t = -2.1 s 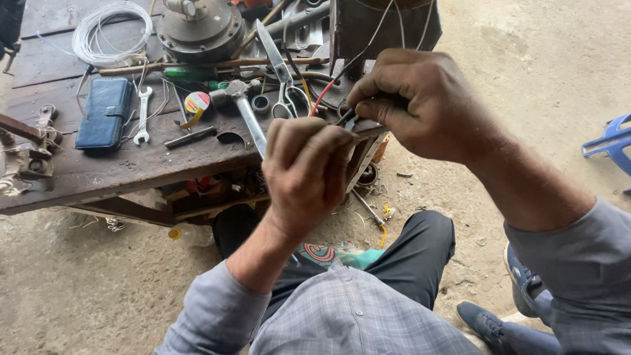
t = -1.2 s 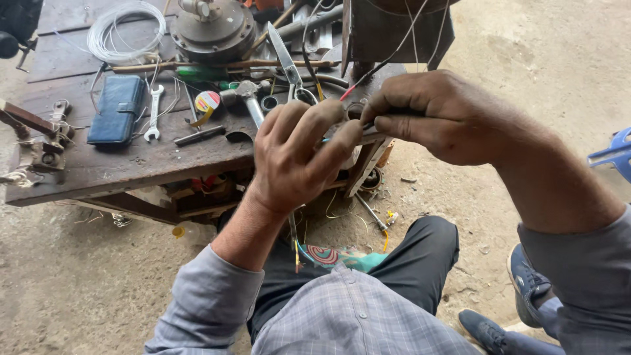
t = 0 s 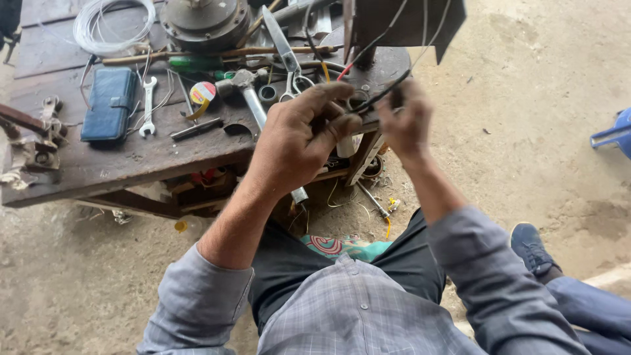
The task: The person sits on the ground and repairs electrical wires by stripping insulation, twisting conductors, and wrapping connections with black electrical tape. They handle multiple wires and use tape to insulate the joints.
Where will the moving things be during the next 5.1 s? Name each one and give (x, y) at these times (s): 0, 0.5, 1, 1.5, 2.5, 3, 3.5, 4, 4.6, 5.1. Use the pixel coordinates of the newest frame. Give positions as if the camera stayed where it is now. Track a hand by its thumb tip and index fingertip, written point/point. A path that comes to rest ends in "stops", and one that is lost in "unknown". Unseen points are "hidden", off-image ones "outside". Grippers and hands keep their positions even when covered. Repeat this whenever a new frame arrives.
black electrical tape roll: hidden (358, 111) (377, 129) (384, 135) (397, 148) (383, 141) (379, 94) (382, 125) (395, 128) (365, 128)
grey cable with red, yellow and blue wires: (337, 110) (340, 116) (347, 112) (346, 114) (354, 131) (350, 127) (357, 114) (349, 115) (351, 119) (344, 113)
left hand: (354, 123)/(351, 89) (353, 132)/(347, 84) (357, 111)/(363, 99) (367, 123)/(371, 109) (360, 130)/(369, 93) (368, 143)/(377, 122) (387, 114)/(379, 128) (363, 139)/(383, 96) (382, 137)/(385, 102) (355, 128)/(376, 148)
right hand: (375, 77)/(381, 79) (351, 87)/(347, 81) (376, 114)/(379, 99) (383, 121)/(383, 108) (400, 136)/(395, 127) (388, 130)/(394, 116) (403, 84)/(402, 92) (390, 133)/(396, 115) (410, 121)/(389, 113) (393, 127)/(383, 111)

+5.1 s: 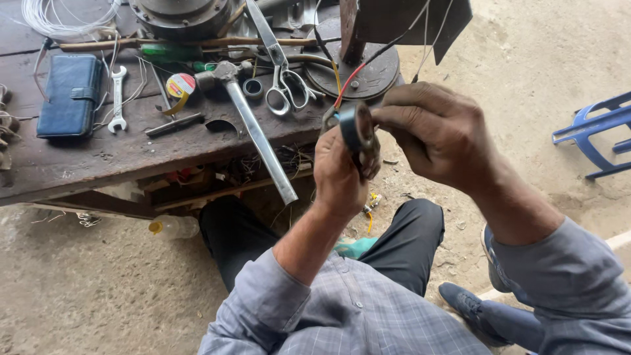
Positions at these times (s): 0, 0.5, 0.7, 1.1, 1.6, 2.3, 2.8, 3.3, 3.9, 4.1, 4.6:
black electrical tape roll: (356, 127) (371, 142) (366, 153) (312, 118) (354, 107) (273, 129) (308, 135) (346, 143) (350, 128) (353, 131) (331, 120)
grey cable with red, yellow and blue wires: (335, 112) (329, 126) (323, 133) (297, 97) (335, 81) (241, 90) (255, 100) (282, 89) (288, 99) (294, 96) (282, 88)
left hand: (346, 127)/(367, 148) (386, 167)/(358, 96) (359, 167)/(337, 127) (325, 132)/(307, 112) (349, 101)/(348, 85) (259, 124)/(276, 101) (278, 128)/(274, 121) (315, 132)/(316, 117) (322, 133)/(333, 109) (330, 134)/(333, 110) (318, 129)/(322, 108)
right hand: (386, 128)/(376, 112) (379, 124)/(385, 113) (384, 129)/(381, 117) (330, 118)/(337, 108) (350, 104)/(355, 72) (299, 128)/(277, 117) (286, 88)/(284, 85) (345, 119)/(330, 119) (350, 92)/(332, 93) (363, 126)/(352, 105) (370, 134)/(347, 121)

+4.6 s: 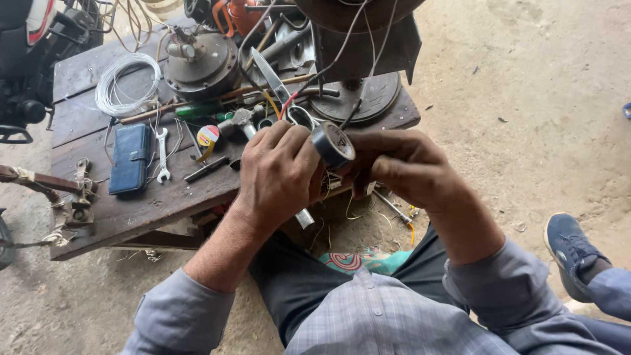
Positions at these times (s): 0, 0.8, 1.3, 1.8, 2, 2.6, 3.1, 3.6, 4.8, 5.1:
black electrical tape roll: (333, 145) (363, 145) (368, 141) (372, 137) (345, 131) (358, 134) (363, 132) (368, 130) (357, 113) (351, 106)
grey cable with red, yellow and blue wires: (286, 124) (293, 107) (297, 118) (268, 109) (262, 116) (260, 104) (262, 121) (259, 110) (254, 90) (255, 109)
left hand: (324, 154)/(324, 135) (332, 136)/(328, 128) (333, 152)/(337, 133) (324, 131)/(330, 117) (314, 141)/(321, 115) (336, 120)/(325, 118) (327, 145)/(327, 128) (327, 123)/(334, 95) (325, 108)/(319, 101) (320, 126)/(321, 114)
right hand: (369, 153)/(350, 142) (352, 130)/(346, 125) (346, 87)/(340, 91) (365, 110)/(354, 120) (372, 144)/(341, 124) (355, 115)/(347, 109) (336, 92)/(338, 81) (387, 95)/(364, 105) (352, 93)/(339, 95) (378, 116)/(346, 98)

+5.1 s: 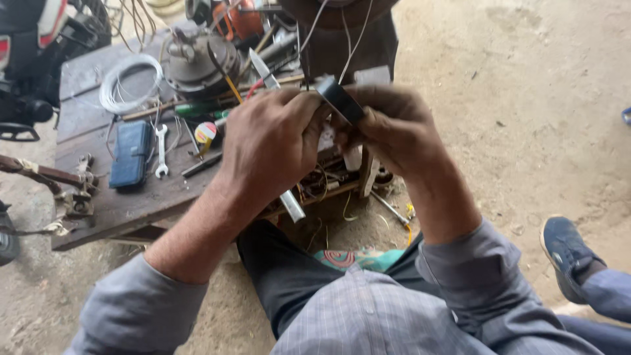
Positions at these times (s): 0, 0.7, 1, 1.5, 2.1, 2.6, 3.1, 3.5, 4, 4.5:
black electrical tape roll: (340, 102) (355, 108) (333, 83) (363, 100) (335, 67) (345, 94) (345, 102) (331, 82) (358, 115) (335, 81)
grey cable with red, yellow and blue wires: (248, 104) (243, 86) (244, 100) (249, 96) (288, 122) (281, 139) (289, 121) (282, 144) (283, 149) (285, 131)
left hand: (311, 121)/(312, 110) (323, 101)/(318, 95) (323, 105)/(316, 92) (326, 103)/(321, 92) (378, 144)/(379, 119) (348, 89)/(347, 62) (348, 105)/(363, 118) (340, 112)/(298, 70) (351, 111)/(354, 94) (340, 105)/(321, 81)
right hand: (366, 111)/(337, 94) (356, 79)/(342, 81) (379, 84)/(351, 75) (396, 87)/(368, 74) (351, 70)/(348, 56) (376, 87)/(366, 80) (364, 88)/(355, 80) (355, 95)/(370, 78) (364, 89)/(353, 83) (361, 94)/(360, 78)

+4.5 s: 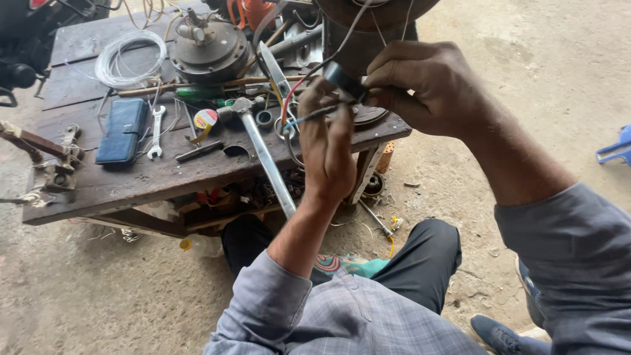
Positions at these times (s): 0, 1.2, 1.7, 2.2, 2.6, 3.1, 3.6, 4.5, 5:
black electrical tape roll: (345, 82) hidden (385, 133) (375, 138) (366, 141) (344, 99) (363, 153) (353, 148) (347, 145)
grey cable with red, yellow and blue wires: (289, 126) (315, 157) (313, 139) (300, 139) (293, 141) (301, 149) (301, 153) (300, 151) (302, 147)
left hand: (348, 107)/(330, 81) (363, 128)/(361, 82) (378, 123)/(390, 122) (349, 133)/(354, 81) (361, 133)/(373, 132) (337, 133)/(332, 86) (360, 145)/(365, 141) (348, 129)/(352, 110) (342, 140)/(360, 156)
right hand: (368, 99)/(370, 83) (378, 105)/(385, 97) (389, 109)/(385, 101) (367, 105)/(386, 100) (375, 116)/(366, 107) (357, 114)/(376, 108) (373, 127)/(363, 119) (364, 128)/(371, 110) (374, 130)/(362, 121)

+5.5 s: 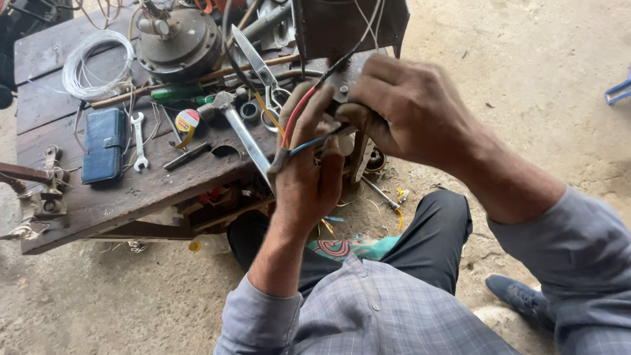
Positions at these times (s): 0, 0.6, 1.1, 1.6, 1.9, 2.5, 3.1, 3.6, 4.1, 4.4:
black electrical tape roll: (339, 134) (336, 134) (357, 138) (331, 118) (343, 145) (326, 136) (353, 158) (347, 161) (342, 160) (341, 160)
grey cable with red, yellow and blue wires: (288, 152) (292, 146) (288, 148) (296, 145) (309, 158) (298, 140) (312, 151) (312, 144) (312, 120) (315, 128)
left hand: (337, 135)/(320, 87) (328, 134)/(352, 160) (341, 138)/(340, 114) (323, 143)/(333, 118) (340, 164)/(339, 113) (324, 138)/(346, 144) (345, 176)/(325, 141) (362, 175)/(343, 159) (334, 132)/(331, 118) (333, 147)/(330, 128)
right hand: (344, 117)/(358, 103) (357, 141)/(351, 120) (361, 141)/(350, 126) (342, 141)/(356, 120) (351, 141)/(361, 125) (346, 147)/(347, 124) (336, 128)/(357, 116) (388, 108)/(406, 90) (352, 144)/(344, 106) (347, 154)/(332, 135)

